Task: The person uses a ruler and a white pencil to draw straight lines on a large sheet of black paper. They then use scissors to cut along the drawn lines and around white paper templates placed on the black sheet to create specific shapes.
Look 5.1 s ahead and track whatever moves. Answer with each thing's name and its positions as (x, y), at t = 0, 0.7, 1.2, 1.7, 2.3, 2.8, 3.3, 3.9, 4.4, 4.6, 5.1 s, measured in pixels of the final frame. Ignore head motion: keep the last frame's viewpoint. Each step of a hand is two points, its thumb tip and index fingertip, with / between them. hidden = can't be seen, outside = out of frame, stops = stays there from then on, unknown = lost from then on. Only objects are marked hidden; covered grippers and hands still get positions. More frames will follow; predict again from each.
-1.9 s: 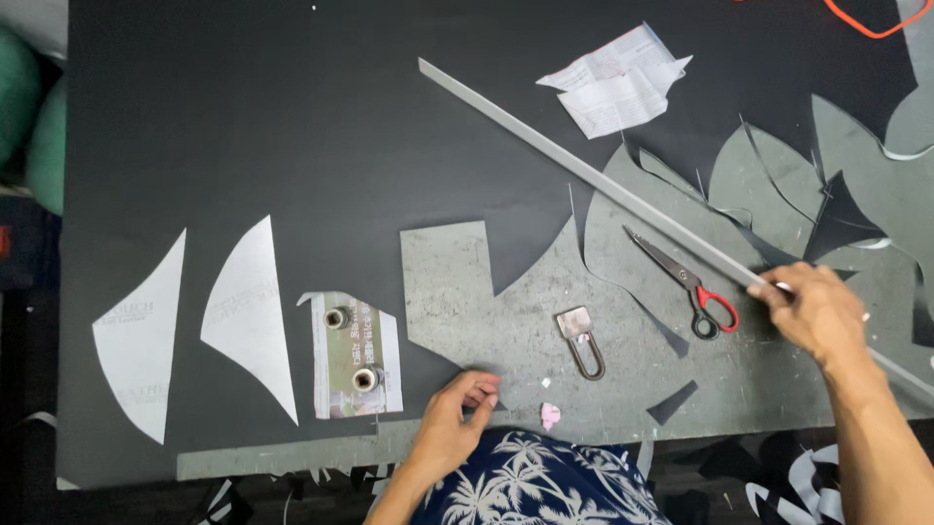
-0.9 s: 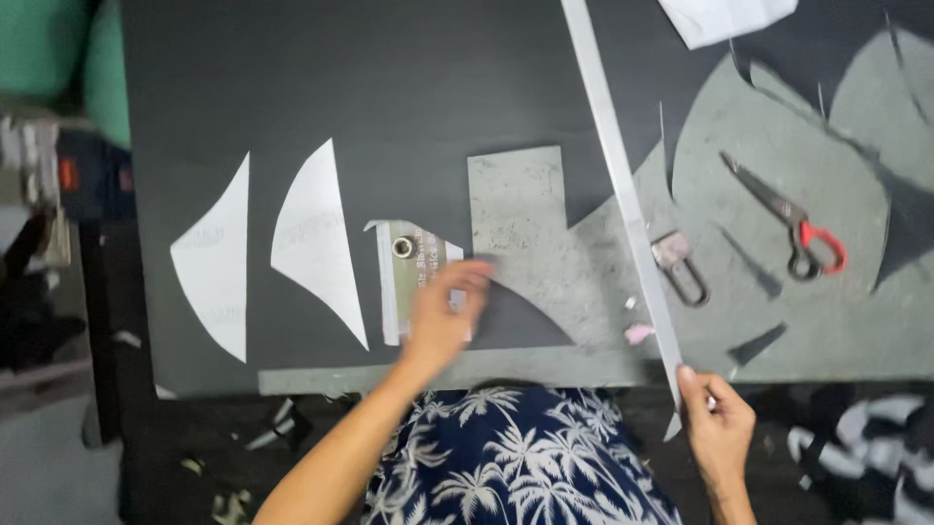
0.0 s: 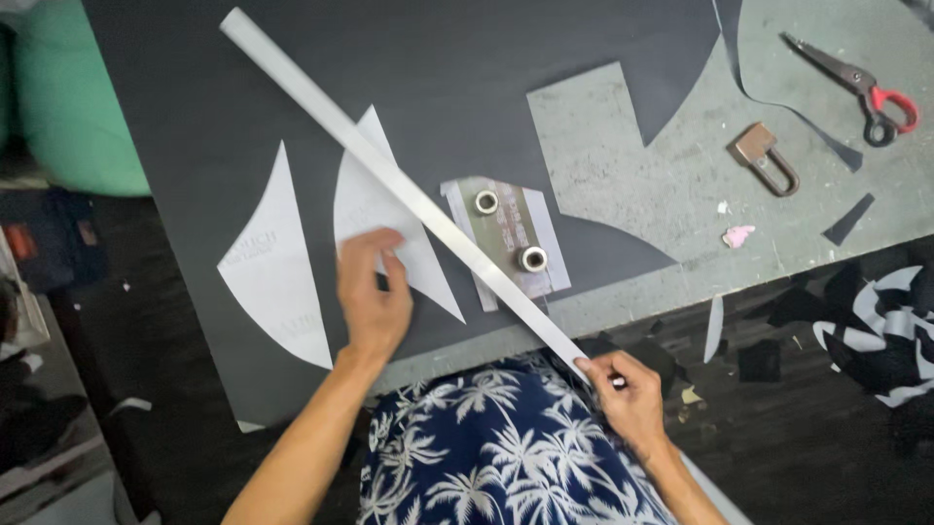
long metal ruler: (489, 273) (552, 198) (448, 247) (449, 250) (448, 255) (438, 251) stops
white pencil: (619, 382) (629, 380) (542, 393) (510, 394) (534, 383) (520, 383) stops
white curved paper template: (382, 211) (382, 211) (369, 220) (368, 234) (357, 241) stops
short metal socket weight: (486, 201) (479, 173) (465, 177) stops
left hand: (390, 254)/(396, 240) (492, 192)/(479, 164) (422, 247)/(402, 197) (445, 233)/(427, 160) (442, 237)/(442, 167) (435, 239)/(429, 159) (430, 239)/(425, 159) (428, 240)/(425, 159) (430, 240)/(427, 161) stops
right hand: (583, 363)/(590, 367) (602, 351)/(604, 356) (518, 371)/(515, 377) (494, 368)/(508, 369) (487, 363)/(503, 306) (477, 365)/(496, 306) stops

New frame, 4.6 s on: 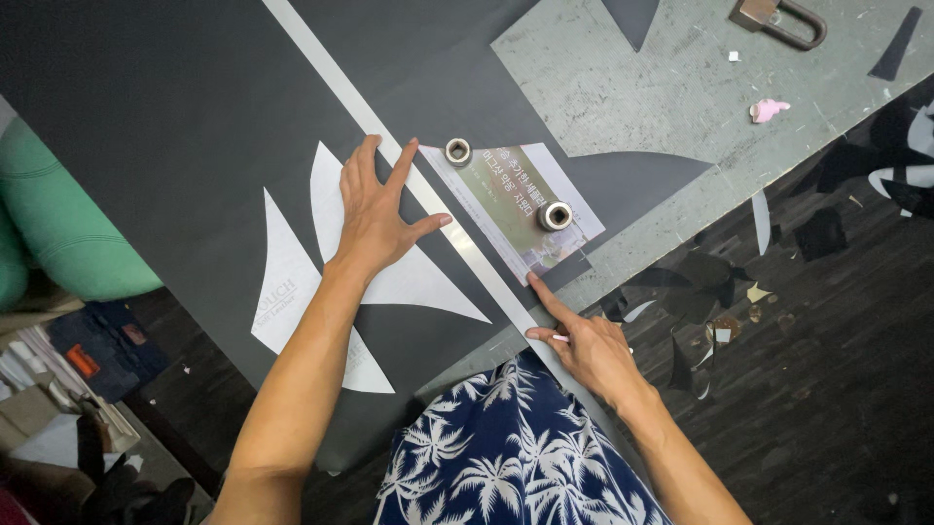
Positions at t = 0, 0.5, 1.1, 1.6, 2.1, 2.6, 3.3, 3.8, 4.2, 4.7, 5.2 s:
long metal ruler: (457, 236) (459, 236) (465, 236) (458, 227) (450, 221) (461, 229) (467, 191) (579, 138) (559, 141) (552, 138) (560, 144)
white pencil: (584, 341) (586, 340) (608, 325) (520, 252) (449, 199) (562, 337) (624, 319) (706, 259) (687, 260) stops
left hand: (448, 226)/(417, 146) (452, 225)/(422, 142) (455, 216)/(419, 134) (459, 219)/(394, 120) (462, 222)/(405, 152) (460, 215)/(403, 143) (446, 164)/(416, 107) (543, 125)/(508, 9) (529, 163)/(490, 28) stops
right hand: (531, 336)/(534, 269) (531, 336)/(537, 270) (604, 342)/(602, 263) (523, 265)/(514, 227) (461, 219)/(452, 198) (576, 357)/(565, 335) (600, 346)/(602, 345) (675, 272)/(677, 276) (657, 277)/(658, 283) stops

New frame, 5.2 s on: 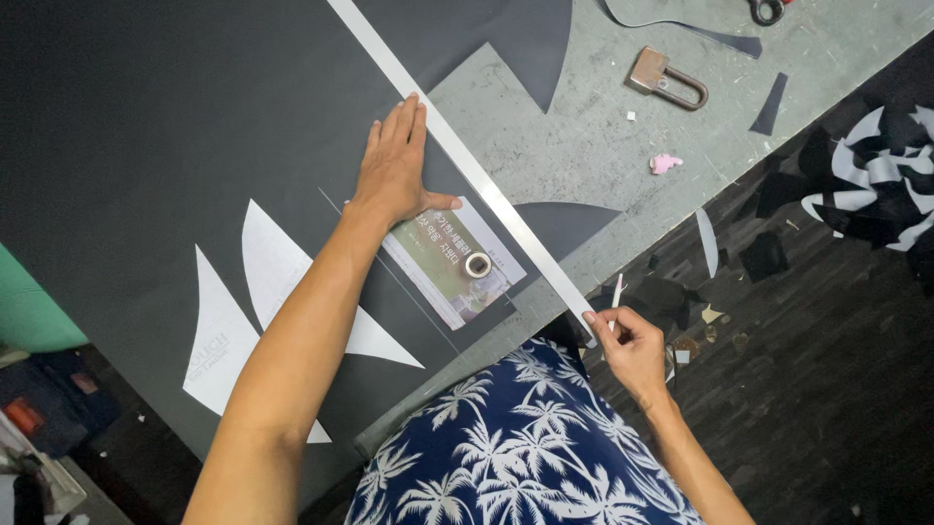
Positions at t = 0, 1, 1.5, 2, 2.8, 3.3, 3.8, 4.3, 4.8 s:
long metal ruler: (493, 194) (490, 195) (490, 195) (495, 197) (495, 309) (496, 321) stops
white pencil: (614, 302) (527, 258) (546, 285) (616, 306) (587, 227) (595, 222) (597, 217) (594, 214) (512, 275)
left hand: (462, 217)/(421, 97) (461, 218)/(421, 96) (463, 218)/(422, 98) (469, 201)/(429, 83) (450, 372)/(445, 319) (460, 359)/(441, 332) stops
right hand: (590, 318)/(594, 321) (543, 282)/(533, 254) (549, 293)/(543, 271) (587, 333)/(598, 309) (599, 261)/(580, 244) (617, 253)/(594, 238) (611, 246)/(593, 231) (613, 244)/(594, 229) (555, 259)/(523, 262)

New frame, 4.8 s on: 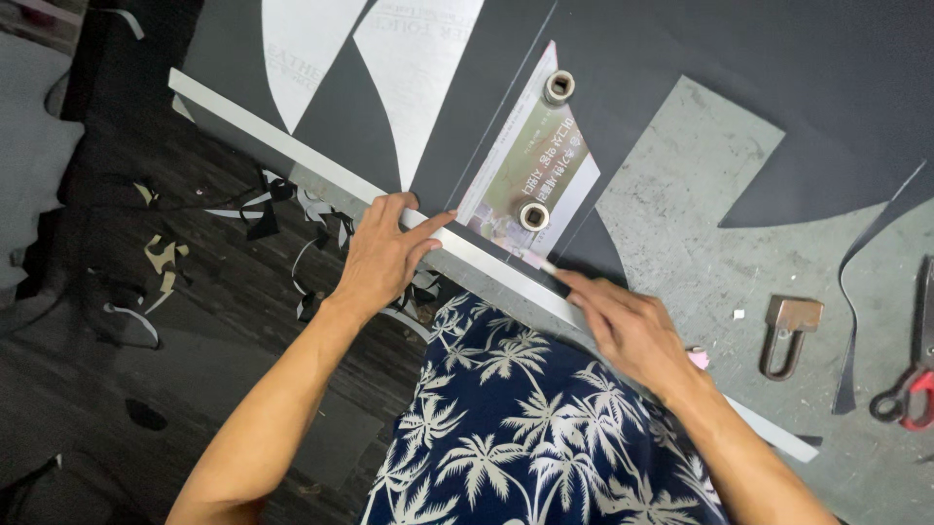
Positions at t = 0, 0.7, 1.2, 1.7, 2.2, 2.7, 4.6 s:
long metal ruler: (489, 264) (477, 262) (475, 258) (499, 267) (591, 246) (851, 46) (829, 84)
white pencil: (546, 267) (514, 266) (502, 256) (617, 290) (697, 288) (895, 135) (893, 104)
short metal socket weight: (559, 86) (559, 86) (559, 86) (559, 86) (559, 86) (549, 85) (531, 99)
left hand: (440, 245)/(452, 212) (436, 250)/(451, 216) (440, 246)/(452, 212) (436, 241)/(451, 207) (440, 199)/(419, 143) (567, 102)/(529, 26) (541, 110)/(536, 76)
right hand: (579, 304)/(564, 273) (552, 293)/(522, 269) (539, 288)/(499, 260) (607, 350)/(615, 315) (679, 333)/(687, 301) (839, 171)/(864, 138) outside

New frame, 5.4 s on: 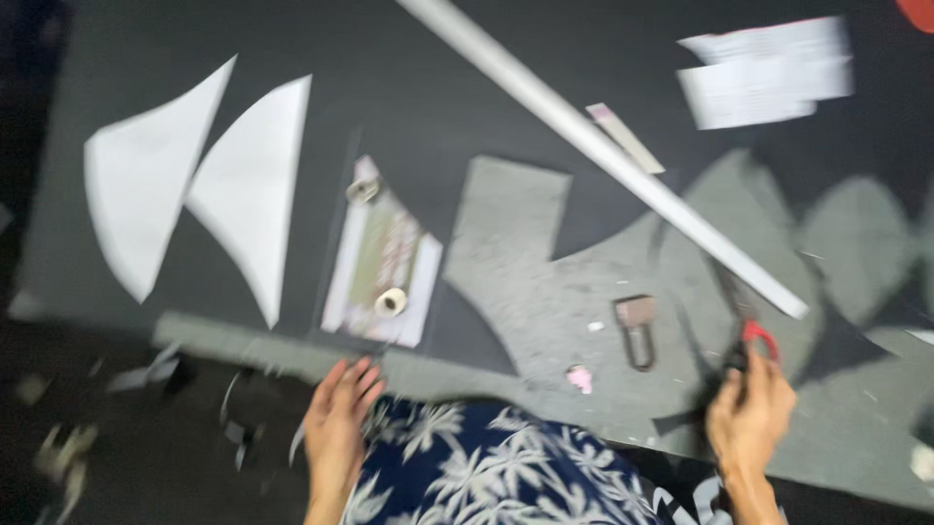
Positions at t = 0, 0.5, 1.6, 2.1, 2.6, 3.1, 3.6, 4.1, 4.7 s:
red-handled scissors: (747, 318) (739, 327) (487, 371) (472, 367) (445, 359) (420, 355) (459, 369) (505, 428) (436, 438)
left hand: (348, 379)/(347, 365) (365, 352)/(373, 353) (394, 365)/(402, 361) (395, 365)/(405, 364) (396, 365)/(406, 362) (397, 365)/(406, 363) (407, 396)/(406, 406) (421, 327)/(432, 275) (411, 345)/(432, 276)
right hand: (733, 379)/(753, 349) (741, 387)/(763, 338) (520, 426)/(508, 400) (499, 418)/(492, 397) (470, 413)/(470, 388) (442, 409)/(444, 384) (465, 418)/(483, 386) (510, 488)/(515, 468) (403, 492)/(416, 461)

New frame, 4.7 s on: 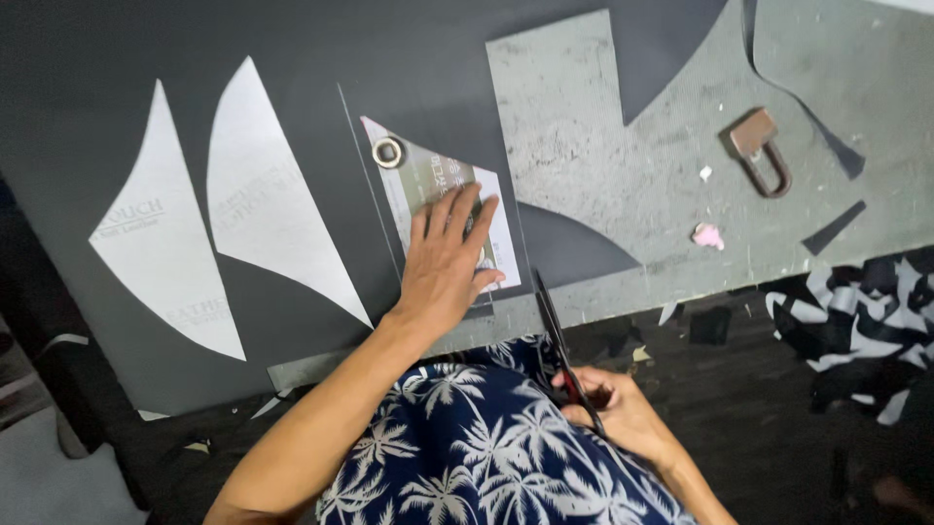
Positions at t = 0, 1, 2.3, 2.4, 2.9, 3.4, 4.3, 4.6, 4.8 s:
red-handled scissors: (562, 354) (551, 351) (544, 311) (542, 305) (543, 296) (558, 289) (609, 185) (605, 193) (602, 196)
left hand: (502, 281)/(491, 200) (504, 293)/(495, 202) (503, 295)/(495, 201) (502, 295)/(496, 201) (503, 294)/(495, 200) (510, 264)/(472, 184) (438, 176)/(365, 124) (453, 179)/(367, 123) (453, 178)/(367, 122)
right hand: (559, 416)/(554, 384) (535, 407)/(540, 380) (523, 370)/(534, 349) (518, 365)/(534, 339) (516, 350)/(534, 331) (541, 343)/(549, 321) (660, 233)/(635, 210) (654, 243)/(630, 220) (647, 247)/(627, 224)

